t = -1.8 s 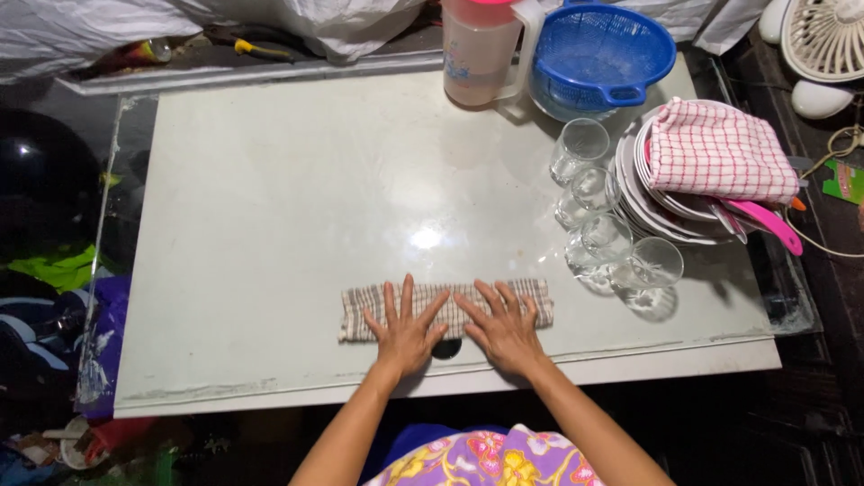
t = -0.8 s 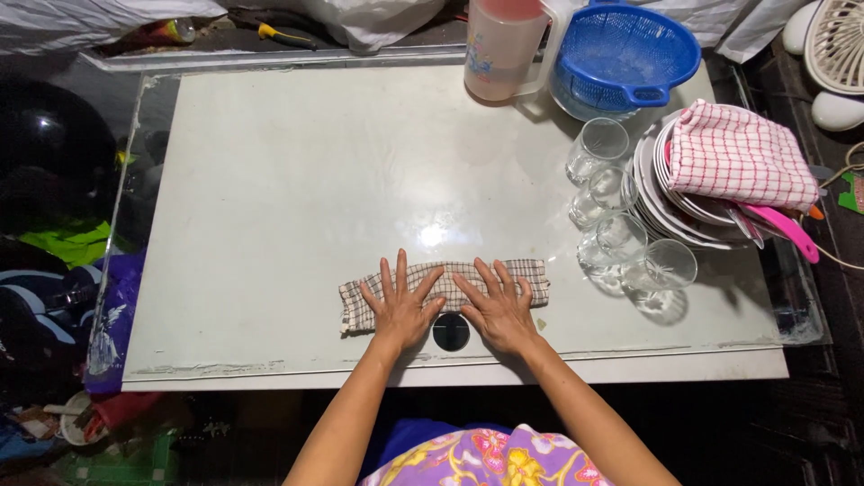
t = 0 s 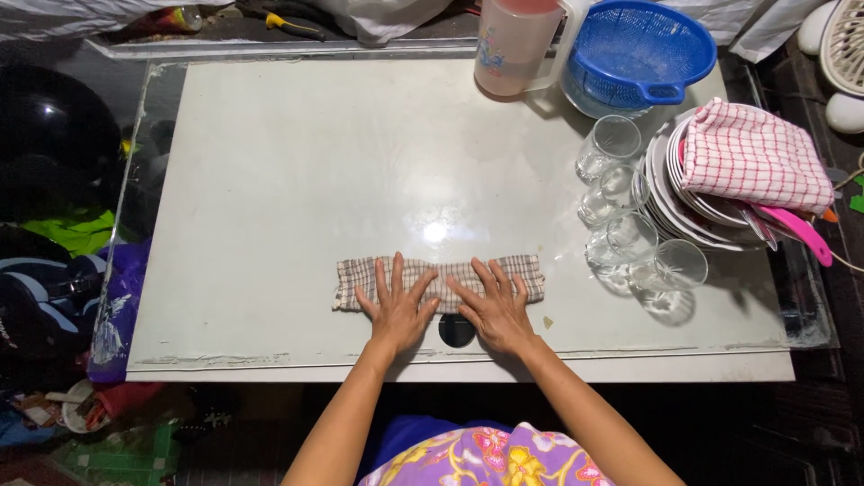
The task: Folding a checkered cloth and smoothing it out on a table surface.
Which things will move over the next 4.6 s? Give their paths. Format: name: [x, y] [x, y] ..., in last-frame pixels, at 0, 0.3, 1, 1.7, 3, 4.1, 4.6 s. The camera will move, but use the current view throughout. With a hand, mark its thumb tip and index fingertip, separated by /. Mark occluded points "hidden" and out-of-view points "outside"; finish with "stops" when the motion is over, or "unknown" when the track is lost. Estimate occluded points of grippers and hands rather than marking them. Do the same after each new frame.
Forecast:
brown and white checkered cloth: [440, 285] [437, 324] [432, 328] [435, 313] [441, 274] [466, 316] [467, 271]
left hand: [438, 304]/[435, 275] [435, 344]/[432, 315] [432, 343]/[425, 314] [437, 335]/[430, 304] [447, 291]/[436, 262] [462, 338]/[449, 304] [460, 289]/[452, 254]
right hand: [460, 311]/[450, 283] [458, 354]/[446, 324] [458, 363]/[445, 328] [465, 341]/[454, 322] [462, 291]/[467, 284] [493, 340]/[495, 319] [491, 293]/[495, 260]

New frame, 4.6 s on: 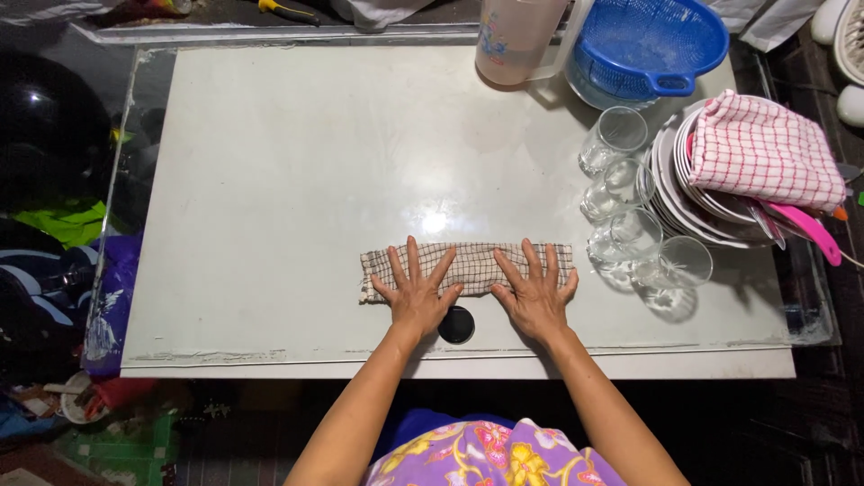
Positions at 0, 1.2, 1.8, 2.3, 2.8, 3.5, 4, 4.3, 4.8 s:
brown and white checkered cloth: [467, 269] [434, 323] [416, 301] [400, 283] [374, 300] [316, 287] [287, 299] [268, 269] [303, 301]
left hand: [460, 288]/[452, 251] [426, 340]/[428, 307] [417, 321]/[420, 292] [402, 302]/[401, 274] [375, 319]/[376, 289] [317, 309]/[318, 279] [285, 321]/[283, 290] [269, 288]/[260, 259] [304, 329]/[301, 293]
right hand: [492, 291]/[496, 258] [465, 352]/[453, 324] [446, 329]/[428, 300] [420, 311]/[407, 277] [393, 335]/[382, 297] [332, 320]/[322, 280] [303, 334]/[292, 293] [286, 296]/[272, 262] [332, 330]/[321, 296]

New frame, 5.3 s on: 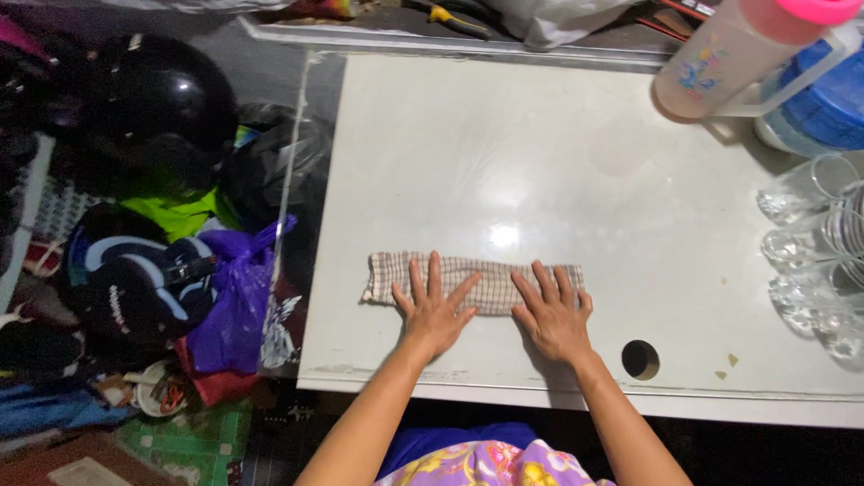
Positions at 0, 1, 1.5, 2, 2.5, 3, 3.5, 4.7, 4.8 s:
brown and white checkered cloth: [477, 285] [486, 113] [480, 130] [438, 229] [431, 160] [422, 97] [412, 168] [422, 125] [425, 118]
left hand: [475, 311]/[478, 277] [487, 125]/[486, 102] [477, 149]/[475, 123] [429, 255]/[432, 228] [419, 177]/[416, 150] [411, 107]/[407, 85] [396, 185]/[395, 161] [409, 136]/[410, 115] [410, 129]/[410, 108]
right hand: [517, 311]/[518, 278] [520, 128]/[523, 104] [512, 155]/[515, 127] [476, 257]/[472, 229] [444, 174]/[432, 158] [431, 105]/[423, 94] [422, 181]/[410, 167] [433, 136]/[424, 126] [434, 127]/[425, 119]

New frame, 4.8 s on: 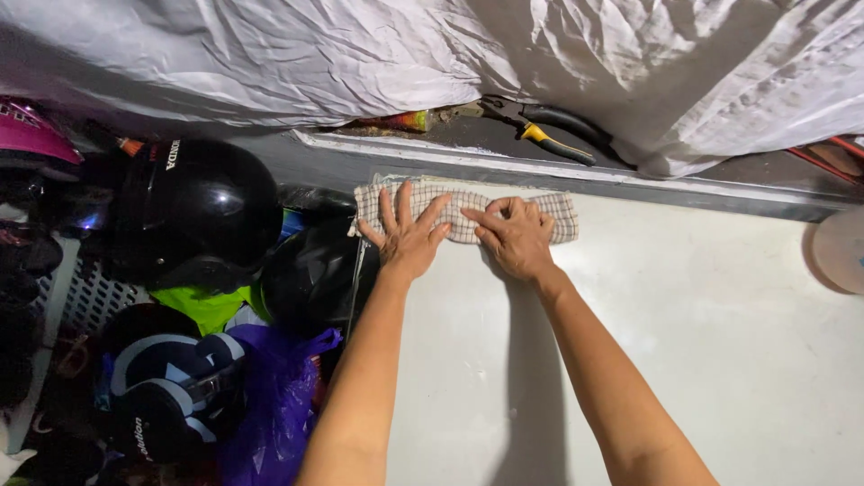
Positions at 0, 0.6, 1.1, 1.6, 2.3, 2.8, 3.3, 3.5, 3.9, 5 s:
brown and white checkered cloth: [464, 215] [452, 342] [459, 476] [467, 385] [514, 466] outside [564, 407] [577, 340] [591, 218] [585, 470]
left hand: [446, 226]/[447, 199] [427, 364]/[431, 331] outside/[441, 458] [443, 405]/[448, 369] [482, 471]/[498, 439] outside/[522, 480] [531, 418]/[549, 390] [543, 349]/[556, 318] [557, 226]/[568, 196] outside/[575, 466]
right hand: [476, 230]/[465, 216] [468, 369]/[454, 345] outside/[463, 482] [484, 411]/[472, 389] [536, 484]/[523, 463] outside [590, 428]/[580, 405] [601, 357]/[590, 332] [615, 225]/[603, 204] outside/[607, 466]

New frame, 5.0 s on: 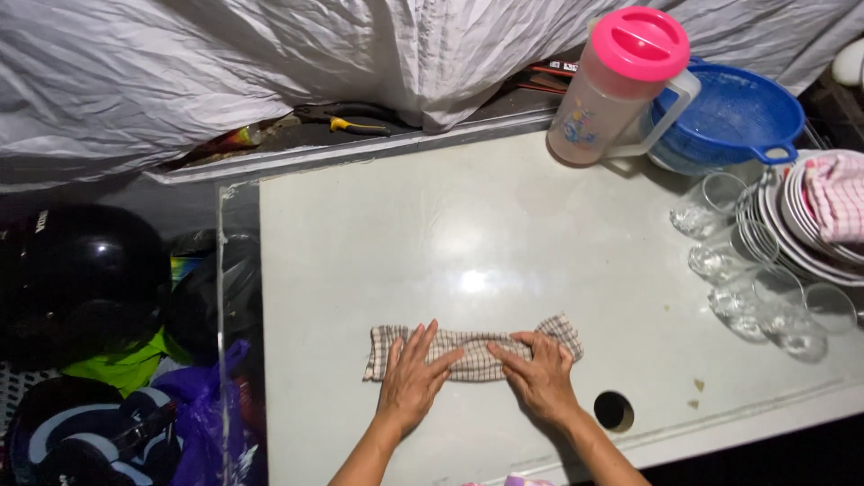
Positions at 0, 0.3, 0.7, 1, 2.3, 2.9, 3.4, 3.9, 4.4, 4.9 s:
brown and white checkered cloth: [473, 355] [454, 413] [439, 374] [423, 278] [398, 337] [365, 256] [342, 190] [349, 296] [385, 399] [367, 327]
left hand: [448, 374]/[462, 351] [427, 437]/[440, 410] [410, 398]/[416, 363] [397, 300]/[398, 272] [370, 367]/[366, 337] [358, 272]/[348, 248] [334, 207]/[325, 186] [336, 322]/[329, 297] [372, 423]/[359, 389] [361, 341]/[351, 313]
right hand: [506, 372]/[491, 349] [486, 432]/[473, 406] [472, 382]/[460, 367] [450, 283]/[438, 272] [430, 364]/[416, 335] [390, 283]/[374, 264] [357, 216]/[351, 199] [374, 328]/[360, 305] [422, 432]/[399, 404] [390, 345]/[374, 320]

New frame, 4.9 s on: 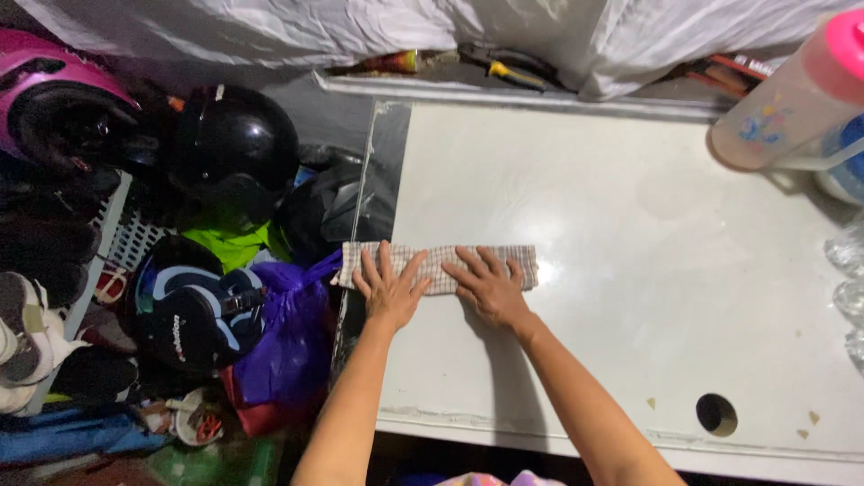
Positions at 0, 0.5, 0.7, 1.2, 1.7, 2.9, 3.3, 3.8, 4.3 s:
brown and white checkered cloth: [437, 269] [461, 362] [484, 371] [509, 274] [518, 180] [540, 357] [552, 269] [567, 158] [572, 175]
left hand: [427, 280]/[423, 253] [438, 383]/[447, 352] [462, 391]/[476, 362] [492, 290]/[501, 260] [500, 193]/[506, 169] [516, 390]/[527, 355] [535, 296]/[541, 268] [551, 180]/[553, 162] [556, 195]/[557, 179]
right hand: [457, 290]/[446, 263] [483, 385]/[473, 357] [512, 397]/[507, 365] [535, 291]/[538, 264] [541, 192]/[542, 171] [558, 378]/[580, 345] [570, 282]/[590, 253] [585, 164]/[599, 142] [596, 184]/[607, 162]

